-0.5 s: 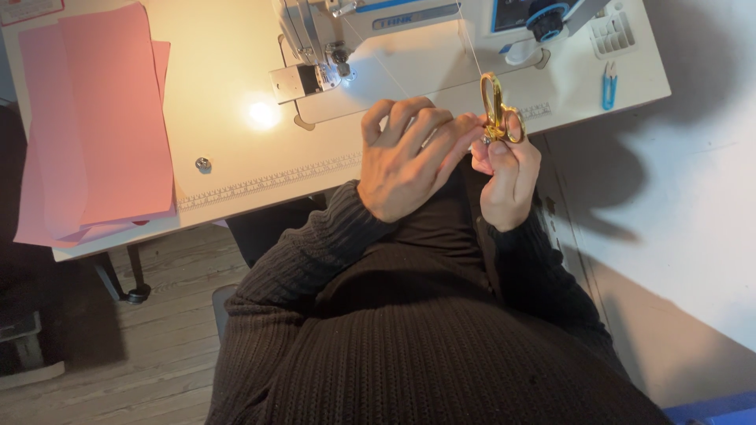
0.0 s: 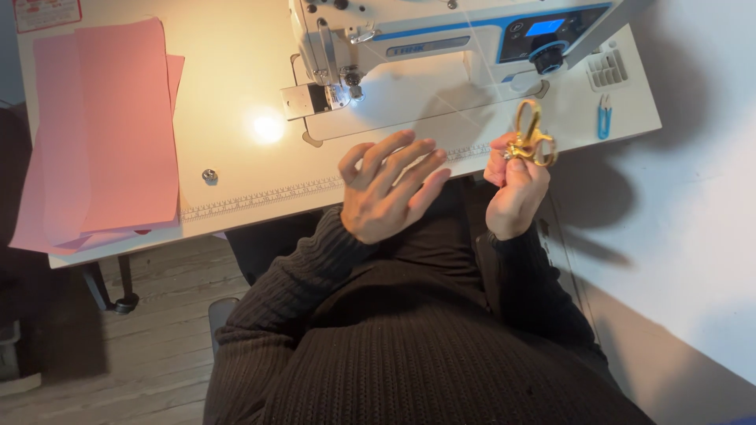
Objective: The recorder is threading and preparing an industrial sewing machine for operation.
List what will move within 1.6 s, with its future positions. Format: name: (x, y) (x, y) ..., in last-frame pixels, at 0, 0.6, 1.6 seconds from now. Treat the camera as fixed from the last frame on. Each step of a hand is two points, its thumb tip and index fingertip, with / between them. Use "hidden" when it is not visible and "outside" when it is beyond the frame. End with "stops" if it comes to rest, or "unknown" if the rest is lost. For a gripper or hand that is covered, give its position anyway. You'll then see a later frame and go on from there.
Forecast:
gold-handled scissors: (524, 144) (567, 123) (577, 105)
left hand: (441, 173)/(438, 151) (409, 173)/(402, 161) (410, 174)/(403, 165)
right hand: (511, 162)/(495, 147) (549, 138)/(542, 112) (554, 122)/(584, 102)

